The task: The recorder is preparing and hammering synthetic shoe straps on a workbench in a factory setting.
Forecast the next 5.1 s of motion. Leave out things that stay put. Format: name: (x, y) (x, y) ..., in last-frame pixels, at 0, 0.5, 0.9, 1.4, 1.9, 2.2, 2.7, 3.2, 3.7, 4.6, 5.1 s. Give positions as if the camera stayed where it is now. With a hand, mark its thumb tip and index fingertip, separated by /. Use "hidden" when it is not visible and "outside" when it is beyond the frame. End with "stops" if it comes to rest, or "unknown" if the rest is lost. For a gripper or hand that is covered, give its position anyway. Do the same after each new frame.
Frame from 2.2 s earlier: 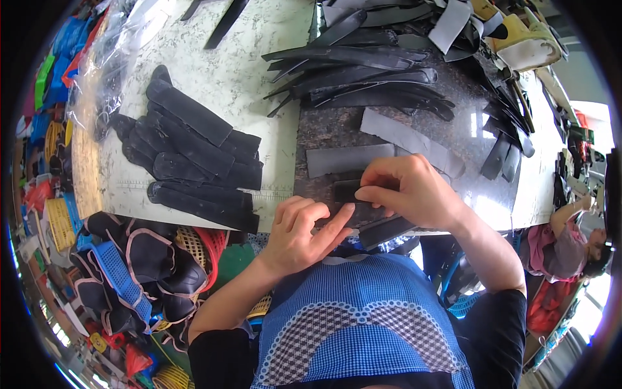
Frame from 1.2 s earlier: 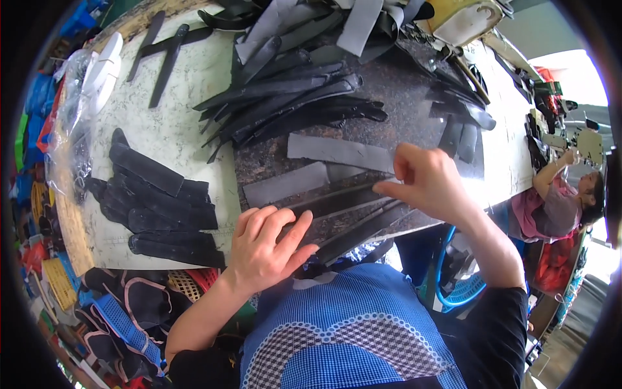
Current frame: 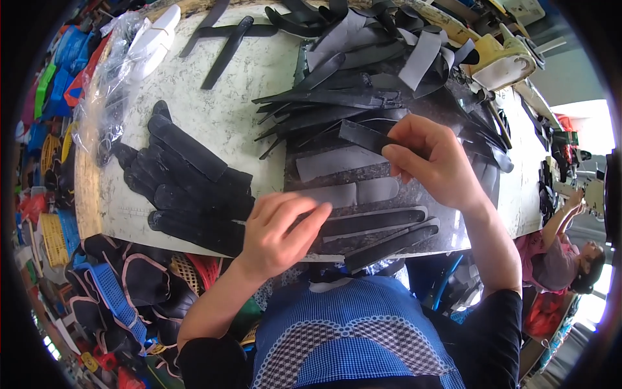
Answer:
grey strip: (345, 194) (335, 213) (335, 213) (335, 213) (348, 209) (366, 216) (513, 179) (513, 179) (513, 179) hidden hidden
black strap: (384, 143) (305, 201) (300, 197) (333, 191) (346, 192) (377, 211) (510, 181) (510, 181) (510, 181) hidden hidden
bunch of black and grey straps: (491, 151) (491, 151) (491, 151) (491, 151) (491, 151) (491, 151) (491, 151) (475, 137) (503, 171) (509, 174) (509, 174)
grey strip: (421, 59) (421, 59) (421, 59) (421, 59) (421, 59) (421, 59) (421, 59) (421, 59) (421, 51) (444, 72) (410, 17)
left hand: (316, 220)/(326, 208) (313, 240)/(309, 219) (314, 248)/(307, 225) (315, 236)/(306, 212) (341, 273)/(331, 208) (343, 266)/(334, 244) (370, 239)/(386, 221) (367, 235)/(382, 217) (399, 75)/(393, 37) (414, 76)/(420, 64) outside
right hand: (387, 148)/(389, 150) (318, 207)/(325, 206) (316, 200)/(326, 201) (384, 187)/(388, 191) (378, 187)/(390, 193) (417, 200)/(424, 205) (438, 183)/(453, 157) (488, 160)/(486, 125) (509, 194)/(515, 159) (431, 102)/(473, 63) (426, 62)/(448, 36)

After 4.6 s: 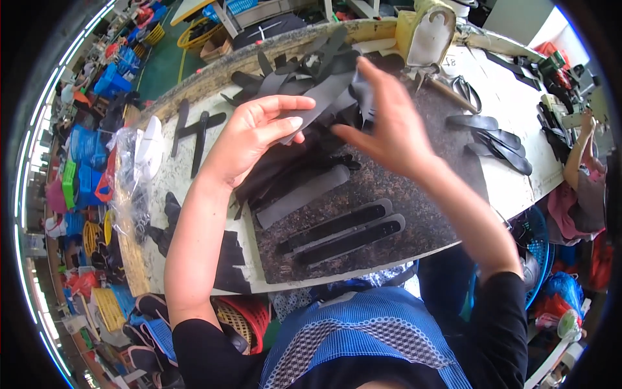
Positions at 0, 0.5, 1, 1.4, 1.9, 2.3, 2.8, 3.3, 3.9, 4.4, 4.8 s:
grey strip: (319, 101) (266, 81) (257, 89) (262, 102) (261, 87) (258, 73) (256, 134) (245, 162) (302, 214) (304, 231) (304, 231)
black strap: hidden hidden hidden hidden hidden hidden hidden hidden hidden (305, 176) (305, 106)
left hand: (294, 122)/(306, 104) (216, 97)/(234, 75) (197, 114)/(215, 97) (220, 132)/(235, 113) (283, 123)/(247, 94) (267, 64)/(266, 74) (253, 66)/(257, 77) (248, 83)/(266, 75) (362, 243)/(353, 213) (310, 260)/(302, 241) (291, 247)/(286, 233)
right hand: (351, 122)/(368, 63) (347, 82)/(353, 46) (347, 80)/(345, 66) (310, 80)/(312, 71) (313, 74)/(313, 64) (301, 84)/(312, 74) (331, 54)/(336, 51) (317, 70)/(320, 56) (313, 160)/(328, 162) (301, 188)/(293, 179) (310, 121)/(315, 113)

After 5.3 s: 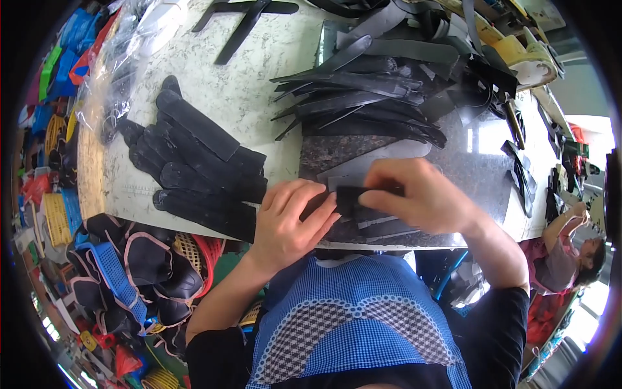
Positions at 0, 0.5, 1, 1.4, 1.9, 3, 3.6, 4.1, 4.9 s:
black strap on grey backing: (394, 230) (394, 230) (394, 230) (394, 230) (393, 227) (489, 214) stops
black strap: (482, 225) (482, 225) (482, 225) (482, 225) (450, 222) (505, 202) stops
grey strip: hidden hidden hidden hidden (418, 214) (500, 206) stops
grey strip: (352, 182) (352, 182) (352, 182) (384, 190) (415, 196) (539, 196) stops
black strap: (358, 199) (350, 188) (390, 184) (411, 182) (433, 195) (541, 193) stops
grey strip: hidden hidden hidden hidden hidden (492, 59) (565, 89) (409, 191) (380, 221)
left hand: (329, 215)/(332, 199) (322, 217)/(327, 202) (332, 214)/(335, 196) (345, 203)/(350, 181) (328, 184)/(341, 170) (441, 77)/(452, 80) (475, 104)/(484, 69) (409, 167)/(389, 169) (338, 228)/(328, 219)
right hand: (372, 195)/(375, 189) (352, 191)/(361, 193) (425, 184)/(430, 186) (424, 176)/(434, 178) (423, 222)/(440, 191) (477, 69)/(477, 68) (564, 106)/(566, 108) (440, 213)/(417, 189) (354, 143)/(357, 130)

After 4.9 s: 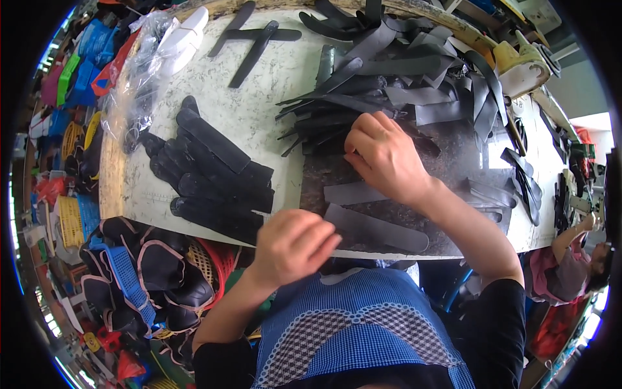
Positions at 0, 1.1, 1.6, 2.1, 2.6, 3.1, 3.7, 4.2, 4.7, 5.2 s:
grey strip: (362, 193) (362, 193) (362, 193) (362, 193) (362, 193) (375, 205) (357, 182) stops
grey strip: (376, 229) (376, 229) (376, 229) (376, 229) (389, 226) hidden hidden hidden hidden hidden
black strap: (355, 148) (371, 230) (356, 228) (377, 225) (379, 233) hidden hidden hidden hidden hidden
grey strip: hidden hidden hidden hidden (495, 84) (494, 84) (423, 208) (361, 210) stops
black strap: hidden hidden hidden hidden hidden hidden hidden (349, 138) (367, 209) (338, 217)
left hand: (337, 235)/(327, 226) (334, 253)/(340, 238) (327, 258)/(337, 246) (337, 252)/(347, 231) (360, 248)/(358, 201) (336, 227)/(354, 220) (342, 157)/(351, 134) (319, 200)/(320, 192) (327, 271)/(314, 234) (320, 243)/(324, 229)
right hand: (351, 158)/(352, 145) (384, 225)/(385, 223) (351, 230)/(358, 225) (417, 222)/(420, 224) (428, 231)/(440, 231) (501, 119)/(515, 114) (441, 187)/(433, 188) (349, 154)/(356, 145) (390, 199)/(377, 187) (350, 219)/(356, 221)

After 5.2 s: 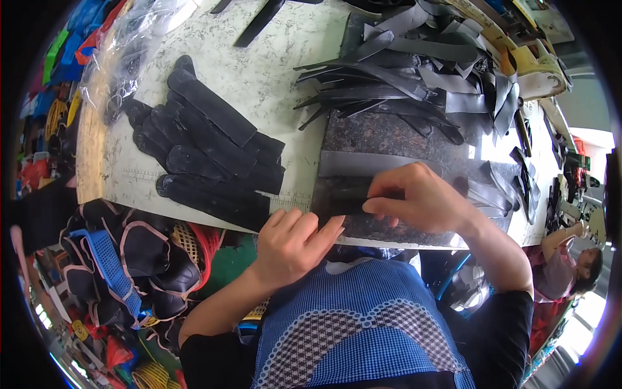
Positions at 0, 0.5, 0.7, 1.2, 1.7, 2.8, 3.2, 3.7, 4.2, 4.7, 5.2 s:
grey strip: (374, 163) (374, 163) (374, 163) (374, 163) (374, 163) (383, 199) (379, 197) (379, 197) (379, 197) (379, 197) (384, 194)
grey strip: (355, 193) (355, 193) (355, 193) (374, 195) (376, 184) hidden hidden hidden hidden hidden hidden
black strap: (358, 202) (369, 196) (384, 193) (386, 201) (395, 195) hidden hidden hidden hidden hidden hidden
black strap: hidden hidden hidden hidden hidden hidden (395, 146) (380, 254) (367, 205) (380, 201) (384, 202)
left hand: (333, 229)/(340, 215) (355, 243)/(357, 214) (362, 239)/(369, 204) (375, 218)/(376, 170) (362, 202)/(375, 180) (348, 225)/(354, 205) (348, 178)/(359, 127) (360, 260)/(371, 250) (335, 236)/(343, 221) (348, 234)/(348, 220) (363, 230)/(372, 203)
right hand: (372, 206)/(375, 208) (388, 197)/(406, 194) (428, 191)/(431, 194) (419, 201)/(433, 199) (426, 196)/(435, 196) (506, 171)/(519, 167) (431, 165)/(444, 162) (408, 260)/(405, 254) (379, 210)/(381, 210) (419, 201)/(430, 200) (426, 201)/(435, 202)

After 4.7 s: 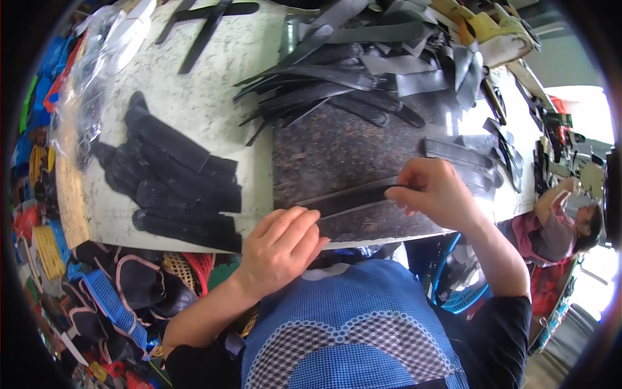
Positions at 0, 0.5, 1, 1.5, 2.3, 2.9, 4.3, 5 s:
grey strip: (352, 191) (355, 191) (449, 170) stops
black strap: (352, 199) (356, 199) (450, 166) stops
black strap: hidden hidden (326, 76) (375, 151) (346, 149) stops
grey strip: hidden hidden hidden (401, 65) (410, 55) (522, 75) (514, 34) hidden
grey strip: hidden hidden hidden hidden hidden (426, 62) (447, 11) outside
left hand: (320, 239)/(317, 226) (334, 232)/(338, 205) (298, 78)/(300, 67) (371, 143)/(374, 118) (390, 60)/(394, 58) (422, 67)/(431, 43) (475, 33)/(471, 20) (396, 2)/outside
right hand: (389, 194)/(402, 190) (398, 192)/(409, 191) (476, 157)/(495, 160) (427, 47)/(424, 46) (432, 67)/(436, 63) (550, 77)/(548, 75) unknown

